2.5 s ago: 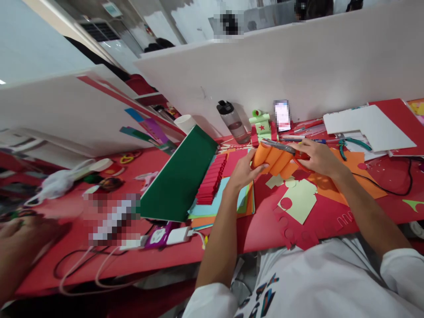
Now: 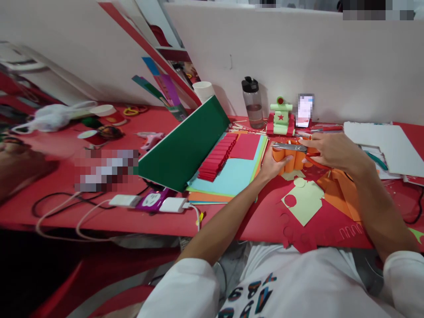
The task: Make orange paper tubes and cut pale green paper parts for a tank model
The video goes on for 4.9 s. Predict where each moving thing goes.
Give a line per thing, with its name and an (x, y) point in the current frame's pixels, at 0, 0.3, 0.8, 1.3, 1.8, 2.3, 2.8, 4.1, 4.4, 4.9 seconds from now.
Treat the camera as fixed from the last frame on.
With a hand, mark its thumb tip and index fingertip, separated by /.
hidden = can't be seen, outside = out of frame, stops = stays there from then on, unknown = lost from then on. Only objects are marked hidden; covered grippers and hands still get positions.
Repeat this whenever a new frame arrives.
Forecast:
row of orange paper tubes: (295, 157) (295, 157) (295, 156) (296, 155) (297, 154) (296, 152) (296, 153) (269, 134) (276, 137) (280, 141)
scissors with red and yellow handles: (305, 149) (307, 149) (307, 150) (307, 152) (310, 154) (308, 156) (307, 157) (352, 152) (322, 174) (322, 177)
left hand: (294, 156)/(284, 149) (295, 156)/(287, 147) (294, 156)/(283, 151) (293, 157)/(282, 152) (293, 156)/(285, 150) (293, 156)/(284, 151) (294, 156)/(285, 151) (265, 135)/(255, 132) (272, 140)/(259, 136) (278, 143)/(264, 139)
right hand: (313, 152)/(299, 143) (316, 152)/(302, 145) (318, 152)/(303, 144) (315, 154)/(304, 144) (318, 160)/(314, 151) (313, 163)/(318, 159) (304, 163)/(314, 159) (344, 149)/(347, 147) (322, 178)/(323, 174) (359, 154)/(356, 152)

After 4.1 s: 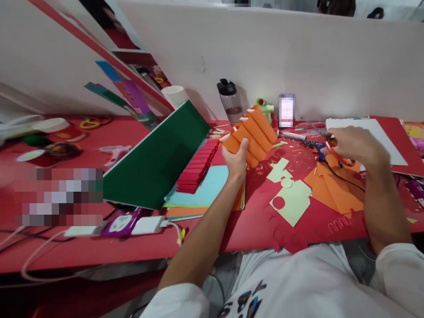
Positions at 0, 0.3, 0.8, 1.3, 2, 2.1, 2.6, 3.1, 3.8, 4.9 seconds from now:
row of orange paper tubes: (250, 137) (258, 140) (263, 143) (265, 145) (270, 149) (271, 149) (271, 147) (271, 147) (270, 143) (272, 143)
scissors with red and yellow handles: (333, 148) (308, 172) (308, 175) (308, 175) (308, 175) (308, 175) (308, 175) (308, 175) hidden hidden
red and black utility knife: hidden hidden hidden hidden (317, 107) (322, 106) (299, 129) (273, 148) (267, 153) (269, 154)
left hand: (246, 139)/(235, 136) (254, 143)/(240, 139) (260, 146)/(246, 143) (262, 148)/(249, 145) (268, 151)/(255, 147) (268, 151)/(256, 147) (271, 152)/(259, 146) (270, 151)/(260, 151) (272, 151)/(263, 148) (274, 151)/(266, 148)
right hand: (326, 145)/(329, 144) (308, 176)/(309, 171) (342, 148)/(340, 147) (313, 129)/(309, 125) (316, 114)/(316, 110) (315, 108)/(318, 104) (301, 127)/(293, 117) (285, 152)/(270, 143) (286, 166)/(268, 150) (288, 168)/(275, 151)

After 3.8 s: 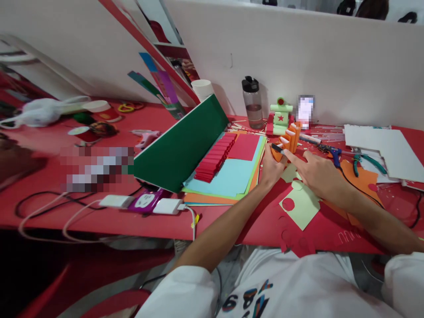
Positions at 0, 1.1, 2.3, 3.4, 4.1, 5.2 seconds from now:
red and black utility knife: (284, 153) (286, 154) (287, 152) (293, 146) (287, 151) (288, 149)
left hand: (288, 151)/(279, 148) (290, 151)/(282, 148) (276, 151)/(276, 151) stops
right hand: (301, 168)/(284, 150) (303, 170)/(291, 152) (303, 170)/(291, 151) (313, 164)/(299, 147) (306, 168)/(292, 149) (307, 167)/(293, 149)

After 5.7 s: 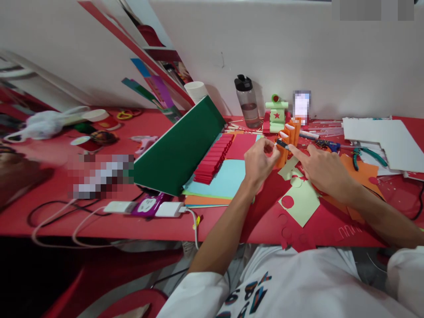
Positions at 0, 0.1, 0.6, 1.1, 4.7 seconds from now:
row of orange paper tubes: (288, 141) (288, 141) (289, 142) (286, 141) (283, 150)
red and black utility knife: (285, 146) (285, 146) (285, 145) (289, 139) (337, 127)
left hand: (275, 148)/(272, 149) (275, 148)/(272, 149) (275, 148)/(273, 149) (273, 149)/(272, 150) (280, 137)/(275, 141)
right hand: (306, 160)/(290, 144) (306, 160)/(290, 144) (306, 160)/(290, 144) (310, 154)/(297, 139) unknown

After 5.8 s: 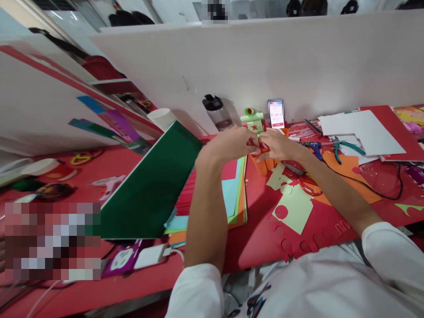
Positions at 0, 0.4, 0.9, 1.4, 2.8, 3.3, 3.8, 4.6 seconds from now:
row of orange paper tubes: (268, 162) (267, 162) (269, 159) (268, 161) (268, 160) (269, 153) (269, 153) (267, 156)
small pale green paper circle: (286, 189) (286, 189) (286, 189) (286, 189) (286, 189) (286, 189) (288, 190) (267, 160)
left hand: (256, 149)/(254, 153) (254, 149)/(255, 154) (245, 147)/(243, 149) (253, 147)/(250, 150) (232, 151)/(237, 150) (250, 148)/(250, 152) (256, 150)/(255, 153) (252, 151)/(254, 154)
right hand: (253, 160)/(260, 151) (254, 159)/(262, 150) (256, 158)/(259, 152) (258, 156)/(259, 151) (260, 152)/(256, 146) (279, 182)/(283, 174) (285, 196)/(282, 186) (266, 159)/(271, 162)

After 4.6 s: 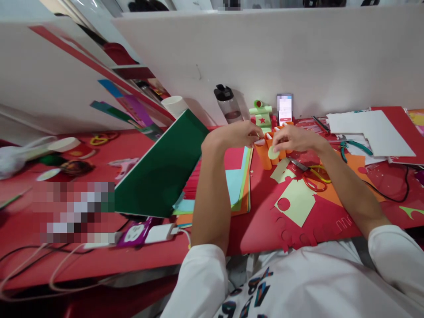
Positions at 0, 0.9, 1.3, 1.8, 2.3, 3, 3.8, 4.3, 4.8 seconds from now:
row of orange paper tubes: (273, 149) (273, 152) (273, 150) (273, 153) (275, 149) (273, 127) (282, 139) (280, 138) (278, 137)
small pale green paper circle: (274, 153) (261, 141) (263, 142) (262, 138) (264, 135) (269, 114) (278, 139) (282, 151) (279, 148)
left hand: (259, 143)/(261, 146) (256, 141)/(259, 142) (258, 143)/(261, 142) (259, 145)/(259, 138) (260, 142)/(261, 138) (264, 120)/(269, 116) (263, 121)/(268, 117) (261, 138)/(264, 131) (274, 135)/(272, 128)
right hand: (273, 152)/(277, 154) (264, 138)/(262, 139) (268, 137)/(263, 132) (270, 143)/(262, 139) (269, 139)/(265, 135) (275, 120)/(267, 115) (277, 119)/(269, 120) (287, 130)/(282, 128) (286, 152)/(283, 153)

